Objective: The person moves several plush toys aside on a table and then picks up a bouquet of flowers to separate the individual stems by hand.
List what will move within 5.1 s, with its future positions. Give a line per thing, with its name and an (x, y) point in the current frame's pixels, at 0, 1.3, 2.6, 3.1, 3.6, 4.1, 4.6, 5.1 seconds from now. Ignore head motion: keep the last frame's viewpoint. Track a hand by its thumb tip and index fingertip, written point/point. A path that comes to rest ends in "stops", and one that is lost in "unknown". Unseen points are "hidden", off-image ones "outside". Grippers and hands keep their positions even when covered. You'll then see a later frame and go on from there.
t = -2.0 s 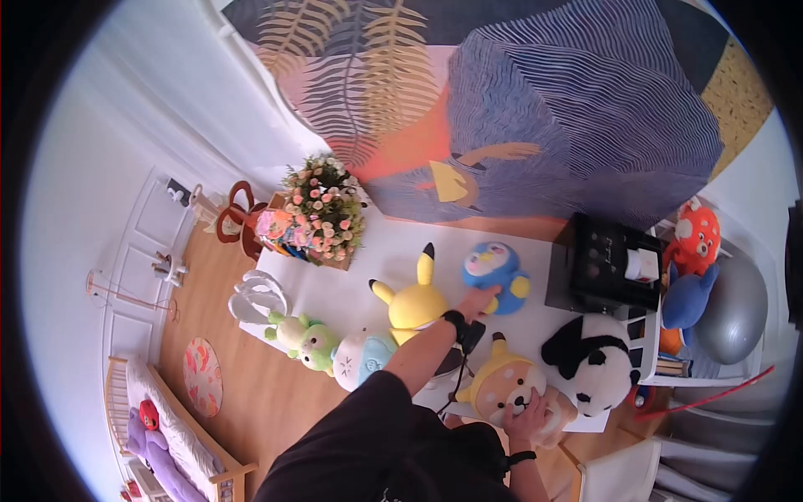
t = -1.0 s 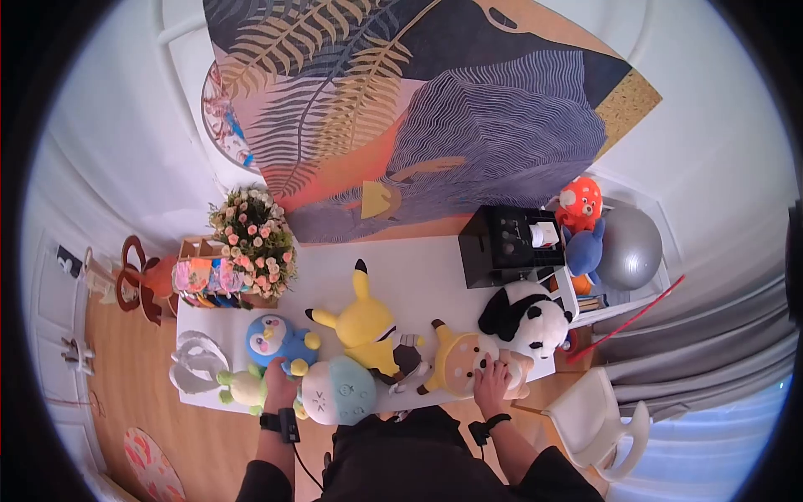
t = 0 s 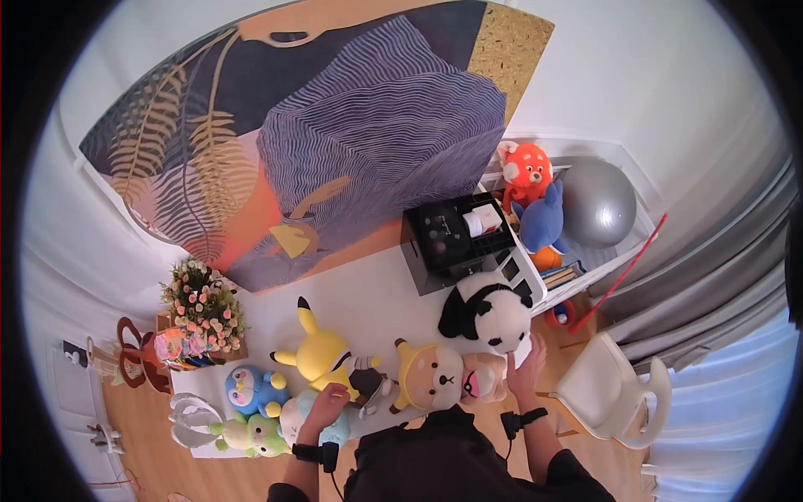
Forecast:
black storage box: (457, 241) (457, 241) (457, 238) (458, 240) (450, 251) (410, 274) (378, 285) (364, 281)
left hand: (349, 397)/(345, 390) (345, 439)/(294, 415) (276, 24)/(261, 0) outside/(284, 11) outside/(283, 17) (324, 1)/(284, 10) stops
right hand: (509, 355)/(532, 336) (457, 368)/(440, 348) (460, 273)/(469, 261) (459, 273)/(467, 262) (451, 290)/(459, 279) (409, 318)/(418, 306) (373, 335)/(381, 320) (359, 332)/(366, 316)

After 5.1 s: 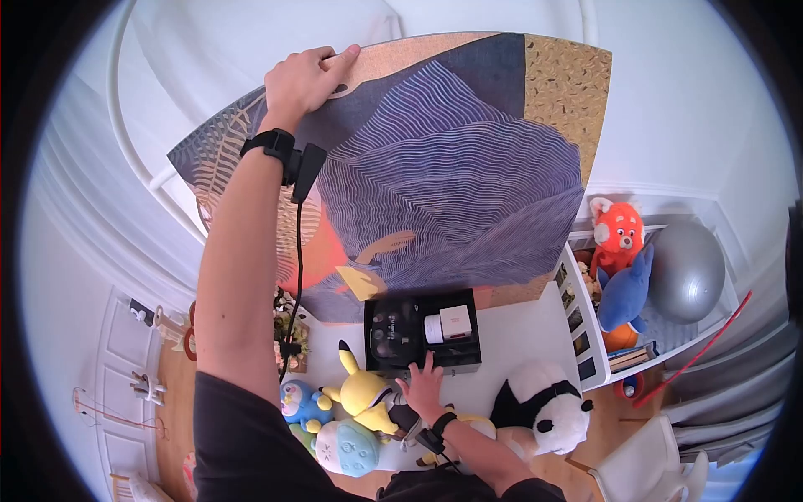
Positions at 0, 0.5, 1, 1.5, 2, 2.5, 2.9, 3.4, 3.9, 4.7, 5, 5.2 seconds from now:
black storage box: (422, 331) (414, 329) (411, 330) (411, 330) (411, 330) (412, 330) (411, 331) (396, 330) (393, 331) (400, 332) (398, 335) (398, 338)
large abstract painting: (395, 176) (394, 175) (397, 176) (389, 182) (389, 182) (389, 182) (389, 182) (389, 182) (389, 182) (385, 188) stops
left hand: (358, 54)/(332, 59) (359, 55)/(336, 61) (347, 54)/(329, 60) (349, 133)/(331, 110) (428, 364)/(445, 376) (437, 355)/(446, 361) (434, 356)/(439, 358) (415, 356)/(422, 357) (377, 364)/(394, 370) (398, 358)/(408, 362) (399, 361)/(410, 362) (398, 367)/(410, 367)
right hand: (401, 379)/(413, 366) (395, 381)/(406, 363) (459, 373)/(465, 364) (507, 407)/(516, 395) (553, 417)/(570, 400) (557, 430)/(578, 411) (555, 432)/(578, 411) (547, 444)/(580, 411) (581, 353)/(608, 327) (282, 81)/(320, 65) (286, 70)/(331, 64) (293, 68)/(332, 64)

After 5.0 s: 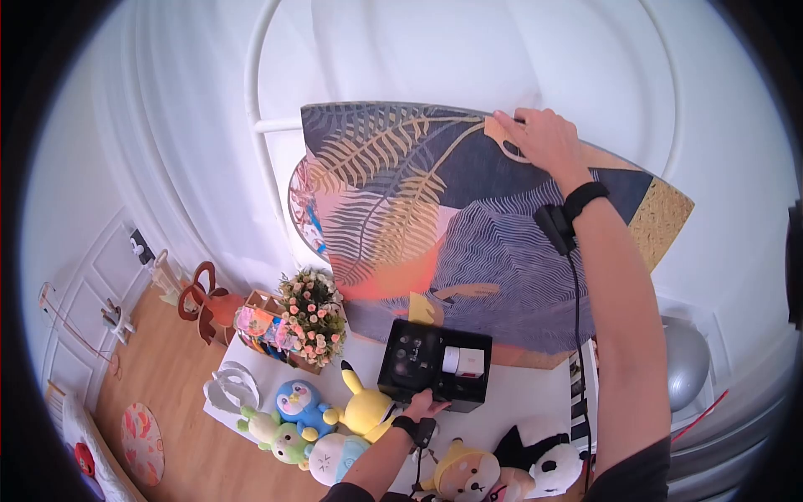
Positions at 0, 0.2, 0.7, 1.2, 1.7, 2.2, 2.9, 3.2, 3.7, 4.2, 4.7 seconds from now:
panda plush: (540, 458) (540, 458) (540, 458) (536, 451) (539, 450) (560, 457) (549, 465) stops
left hand: (432, 390)/(439, 393) (431, 394)/(439, 397) (430, 395)/(438, 397) (428, 394)/(434, 396) (427, 393)/(435, 401) (376, 425)/(384, 424) (347, 469)/(311, 447) (346, 468)/(311, 447) (345, 468)/(309, 446) (332, 467)/(301, 455) (358, 486)/(331, 463)
right hand: (499, 117)/(523, 129) (498, 116)/(517, 126) (498, 183)/(505, 157) (555, 459)/(562, 442) (540, 479)/(576, 458) (582, 477)/(600, 462) outside outside outside outside outside

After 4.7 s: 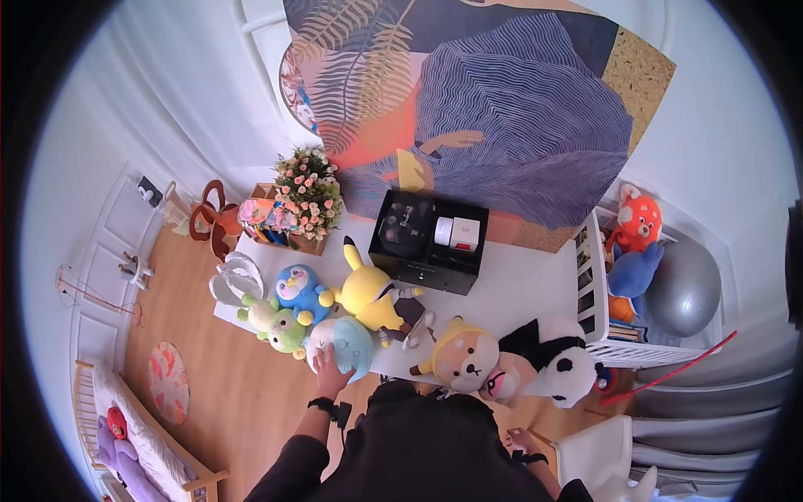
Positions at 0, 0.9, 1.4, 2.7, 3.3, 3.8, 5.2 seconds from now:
white crown-shaped ornament: (237, 280) (237, 280) (237, 280) (237, 280) (233, 279) (228, 282) (215, 284)
left hand: (352, 369)/(324, 342) (355, 372)/(329, 342) (353, 372)/(328, 344) (255, 401)/(255, 403) (214, 286)/(206, 275) (209, 283)/(207, 281) (284, 327)/(272, 317)
right hand: (506, 429)/(505, 432) (499, 433)/(498, 437) (506, 430)/(504, 434) (435, 422)/(432, 424) (410, 441)/(415, 445) (434, 445)/(435, 448) (430, 429)/(430, 433)

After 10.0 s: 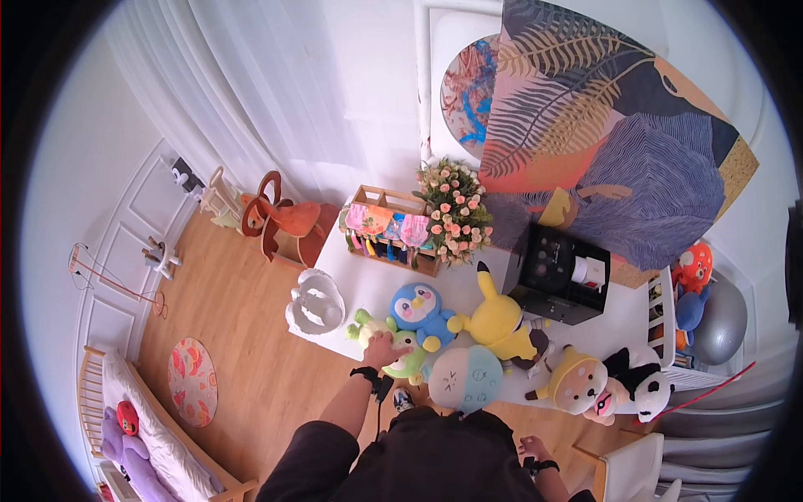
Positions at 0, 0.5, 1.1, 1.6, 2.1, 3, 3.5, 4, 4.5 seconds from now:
left hand: (411, 352)/(390, 342) (395, 338)/(389, 339) (391, 339)/(388, 340) (380, 338)/(384, 341) (358, 356)/(361, 359) (370, 349)/(371, 352) (392, 350)/(386, 340) stops
right hand: (520, 442)/(519, 444) (520, 438)/(521, 440) (522, 437)/(522, 439) (511, 432)/(513, 433) (494, 402)/(500, 404) (457, 371)/(465, 384) (450, 368)/(462, 383) stops

